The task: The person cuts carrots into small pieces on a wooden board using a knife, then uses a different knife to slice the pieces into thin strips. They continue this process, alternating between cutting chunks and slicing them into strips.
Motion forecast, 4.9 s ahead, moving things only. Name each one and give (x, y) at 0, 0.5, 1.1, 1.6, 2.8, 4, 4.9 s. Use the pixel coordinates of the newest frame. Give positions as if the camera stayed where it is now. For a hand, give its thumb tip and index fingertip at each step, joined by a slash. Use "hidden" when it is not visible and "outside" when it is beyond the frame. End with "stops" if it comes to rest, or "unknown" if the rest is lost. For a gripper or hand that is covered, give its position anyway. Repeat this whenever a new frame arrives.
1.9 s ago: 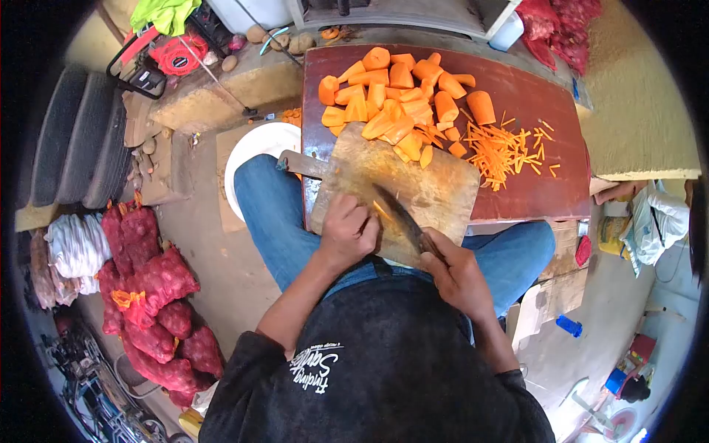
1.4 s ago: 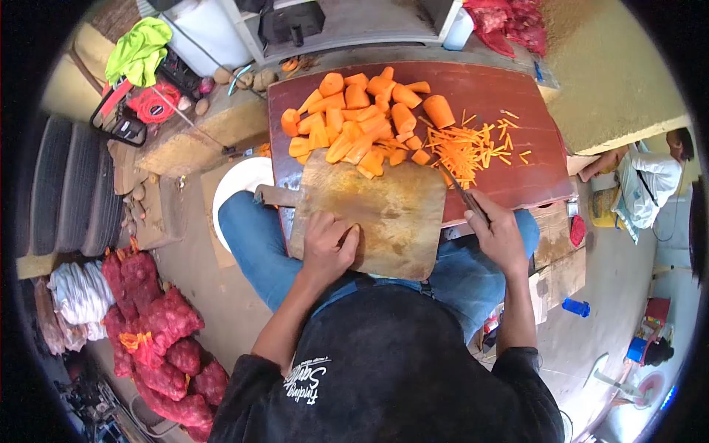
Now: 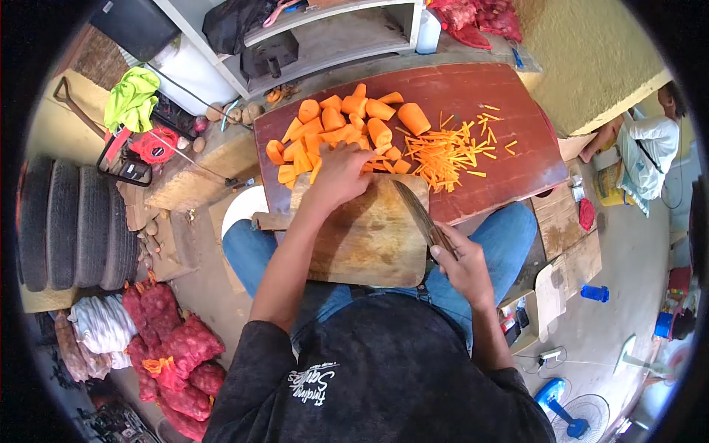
wide patterned knife with wooden handle: (422, 218) (413, 225) (407, 222) (367, 231) (365, 237) (359, 242) (361, 244)
flat carrot slice: hidden (351, 179) (359, 186) (357, 236) (358, 229) stops
left hand: (370, 177)/(371, 158) (345, 185)/(354, 172) (350, 202)/(359, 186) (354, 249)/(354, 237) (361, 247)/(360, 239) (355, 252)/(356, 239) (353, 251)/(351, 246)
right hand: (432, 248)/(436, 222) (422, 254)/(424, 228) (420, 251)/(419, 229) (385, 252)/(379, 230) (383, 266)/(379, 242) (375, 267)/(371, 246) (378, 270)/(373, 248)

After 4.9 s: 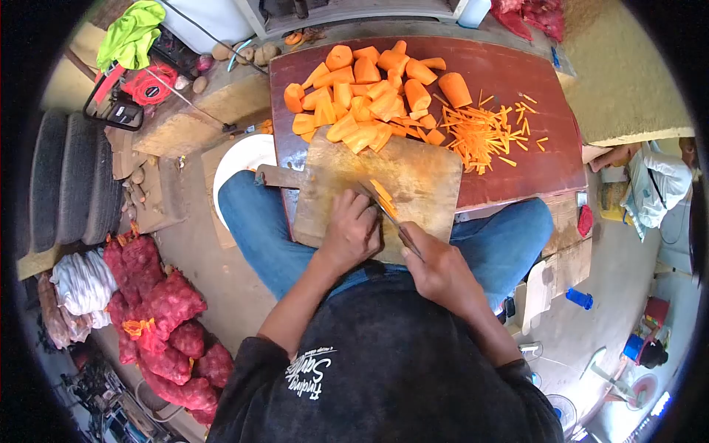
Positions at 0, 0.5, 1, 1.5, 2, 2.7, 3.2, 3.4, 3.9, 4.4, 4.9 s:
wide patterned knife with wooden handle: (391, 218) (466, 170) (488, 201) (437, 201) (425, 211) (418, 233) (397, 207) (400, 216) (392, 209) (400, 222) (400, 221)
flat carrot slice: hidden hidden hidden (381, 137) (382, 213) (388, 203) (386, 203) (388, 202) (379, 190) (389, 204) (388, 203)
left hand: (373, 222)/(373, 217) (369, 212)/(369, 210) (468, 141)/(473, 122) (364, 149)/(379, 126) (380, 209)/(379, 196) (389, 222)/(390, 210) (383, 223)/(390, 207) stops
right hand: (406, 250)/(404, 225) (472, 200)/(474, 182) (485, 231)/(483, 205) (450, 243)/(455, 213) (437, 248)/(436, 219) (426, 265)/(429, 233) (412, 239)/(409, 213) (414, 254)/(411, 226) (406, 243)/(405, 218) (414, 261)/(411, 234) (412, 258)/(408, 227)

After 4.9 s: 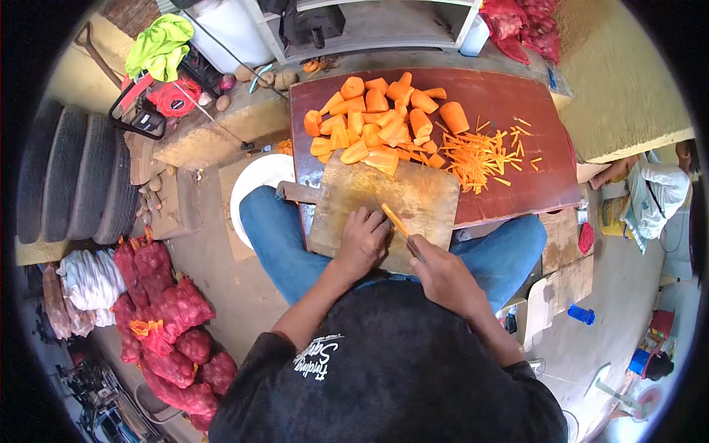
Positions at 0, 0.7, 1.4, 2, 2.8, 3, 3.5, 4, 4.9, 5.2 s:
wide patterned knife with wooden handle: (403, 233) (396, 228) (391, 221) (452, 187) (418, 217) (404, 213) (417, 219) (420, 230) (400, 214) (402, 216)
flat carrot slice: (382, 161) (382, 161) (382, 161) (382, 161) (394, 205) (389, 215) (394, 207) (397, 205) (391, 202) (390, 201)
left hand: (386, 235)/(390, 221) (383, 234)/(386, 223) (383, 238)/(385, 226) (373, 207)/(372, 199) (401, 216)/(389, 191) (393, 230)/(383, 201) (404, 226)/(390, 213) (394, 223)/(398, 211) (389, 225)/(393, 210) (389, 223)/(392, 210)
right hand: (413, 265)/(410, 238) (405, 256)/(402, 233) (404, 250)/(401, 229) (462, 216)/(463, 199) (427, 244)/(425, 221) (415, 237)/(412, 214) (421, 243)/(420, 218) (431, 262)/(429, 237) (410, 242)/(408, 218) (411, 242)/(408, 221)

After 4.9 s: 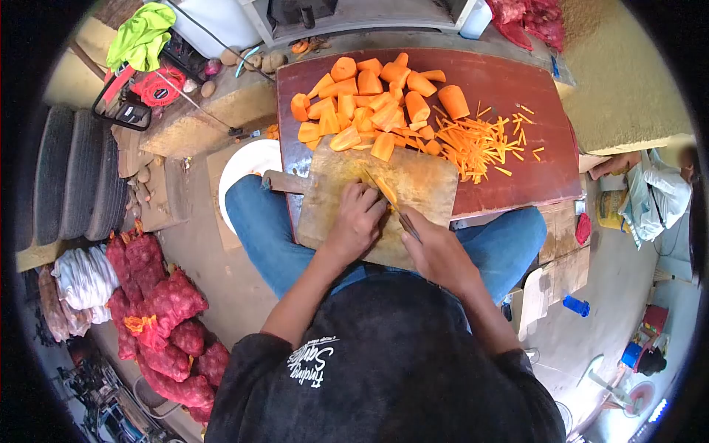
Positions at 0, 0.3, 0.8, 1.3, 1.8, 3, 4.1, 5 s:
left hand: (382, 217)/(386, 201) (382, 215)/(385, 201) (378, 211)/(382, 199) (378, 212)/(382, 201) (373, 213)/(378, 200) (373, 215)/(376, 200) (373, 212)/(374, 200) (368, 203)/(366, 200)

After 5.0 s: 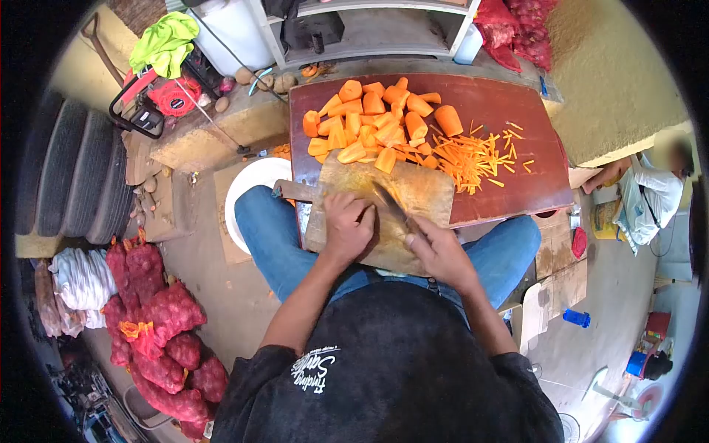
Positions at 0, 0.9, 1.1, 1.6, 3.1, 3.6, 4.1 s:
wide patterned knife with wooden handle: (398, 210) (405, 216) (412, 226) (391, 221) stops
left hand: (372, 209)/(371, 206) (366, 199)/(365, 190) (374, 205)/(371, 198) (359, 211)/(357, 203) (235, 243)/(238, 245) (255, 263)/(259, 268) (217, 246)/(215, 241)
right hand: (406, 237)/(404, 221) (417, 247)/(418, 222) (458, 211)/(452, 190) (415, 251)/(416, 225) (426, 243)/(424, 225) (424, 245)/(422, 228) (422, 251)/(421, 230)

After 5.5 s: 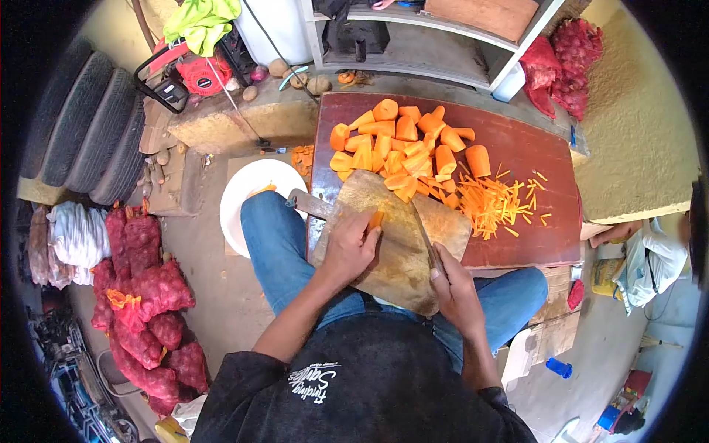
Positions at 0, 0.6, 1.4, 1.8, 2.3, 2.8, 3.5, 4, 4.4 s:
wide patterned knife with wooden handle: (428, 244) (434, 237) (412, 254) (399, 226) (398, 227) (392, 226) (394, 232) (388, 225) (386, 227)
flat carrot slice: (376, 220) (379, 225) (389, 228) (391, 231) stops
left hand: (375, 227)/(373, 211) (373, 240)/(376, 213) (392, 246)/(389, 228) (386, 243)/(390, 230) (384, 244)/(388, 232) (379, 245)/(387, 230) (378, 244)/(385, 232) (375, 246)/(383, 232) (371, 245)/(381, 231)
right hand: (435, 273)/(438, 246) (438, 270)/(445, 243) (419, 288)/(425, 257) (411, 258)/(412, 228) (409, 261)/(411, 230) (403, 262)/(406, 230) (403, 266)/(407, 237) (397, 263)/(401, 232) (397, 261)/(400, 233)

